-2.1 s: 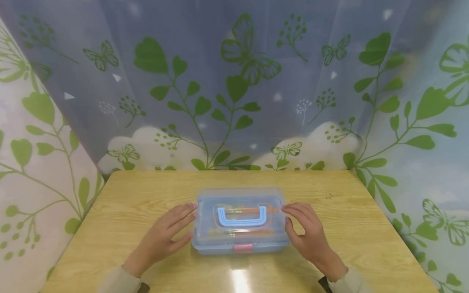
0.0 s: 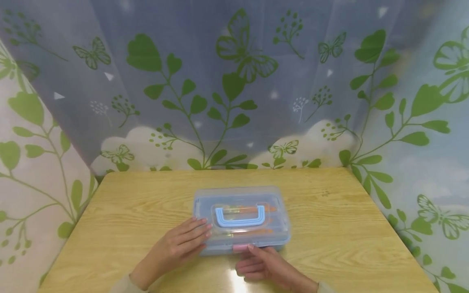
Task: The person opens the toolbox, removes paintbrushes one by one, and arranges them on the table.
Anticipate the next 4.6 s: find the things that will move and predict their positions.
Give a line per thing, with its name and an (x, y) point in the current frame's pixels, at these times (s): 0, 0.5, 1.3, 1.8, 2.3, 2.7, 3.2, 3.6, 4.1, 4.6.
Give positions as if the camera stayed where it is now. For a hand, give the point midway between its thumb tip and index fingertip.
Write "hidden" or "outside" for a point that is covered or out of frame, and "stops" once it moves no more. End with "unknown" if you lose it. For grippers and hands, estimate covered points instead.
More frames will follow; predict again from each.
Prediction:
right hand: (241, 243) (243, 242) (242, 244) (241, 246) (243, 247) (243, 250) (245, 244) (246, 245) (242, 244) (244, 252)

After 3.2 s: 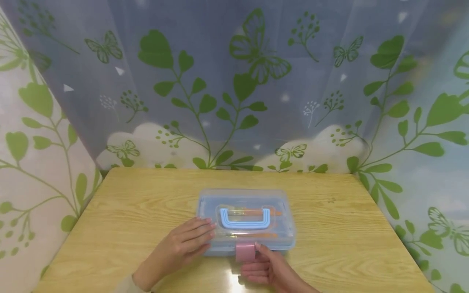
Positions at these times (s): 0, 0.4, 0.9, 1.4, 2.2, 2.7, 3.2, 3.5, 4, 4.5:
right hand: (249, 247) (250, 249) (246, 248) (248, 256) (250, 259) (249, 259) (255, 261) (259, 255) (274, 232) (279, 230)

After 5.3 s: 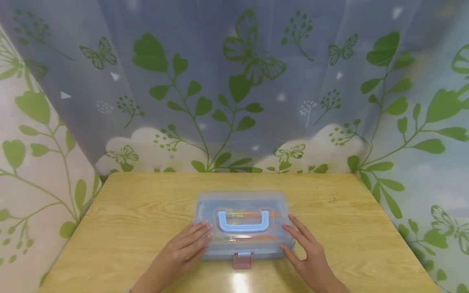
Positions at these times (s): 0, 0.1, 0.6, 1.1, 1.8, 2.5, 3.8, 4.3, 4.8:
left hand: (210, 238) (210, 239) (210, 238) (211, 238) (211, 233) (211, 230) (190, 257) (191, 259) (193, 260)
right hand: (280, 231) (281, 231) (281, 231) (282, 231) (281, 230) (283, 226) (287, 201) (287, 191) (289, 182)

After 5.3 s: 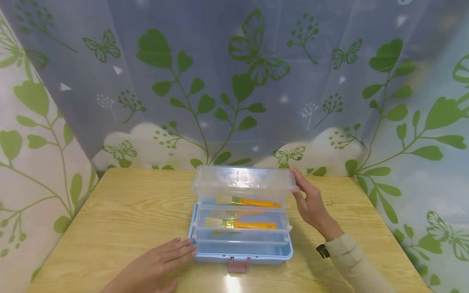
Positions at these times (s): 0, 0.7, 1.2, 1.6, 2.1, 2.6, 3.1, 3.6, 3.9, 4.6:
right hand: (289, 177) (287, 166) (288, 166) (287, 167) (285, 172) (284, 175) (282, 177) (282, 175) stops

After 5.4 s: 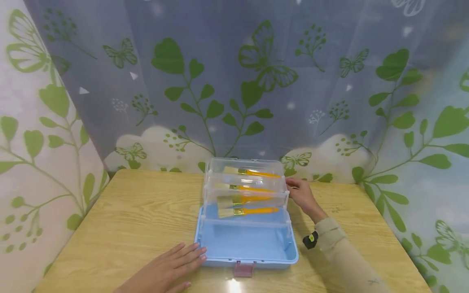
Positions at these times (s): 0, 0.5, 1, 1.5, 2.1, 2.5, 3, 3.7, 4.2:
right hand: (281, 180) (278, 186) (278, 186) (279, 187) (281, 188) (284, 189) (288, 189) (279, 189) (263, 193)

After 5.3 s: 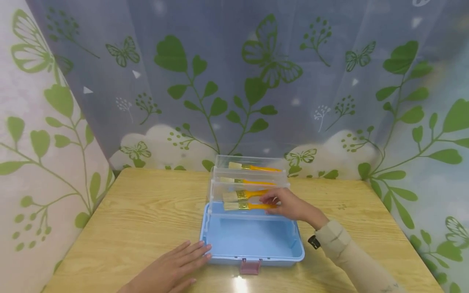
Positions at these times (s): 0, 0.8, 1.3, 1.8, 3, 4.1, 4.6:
orange-handled paintbrush: (252, 207) (252, 207) (254, 204) (255, 203) (258, 201) (272, 202) (284, 204)
right hand: (261, 205) (264, 208) (265, 204) (266, 203) (268, 199) (282, 202) (294, 204)

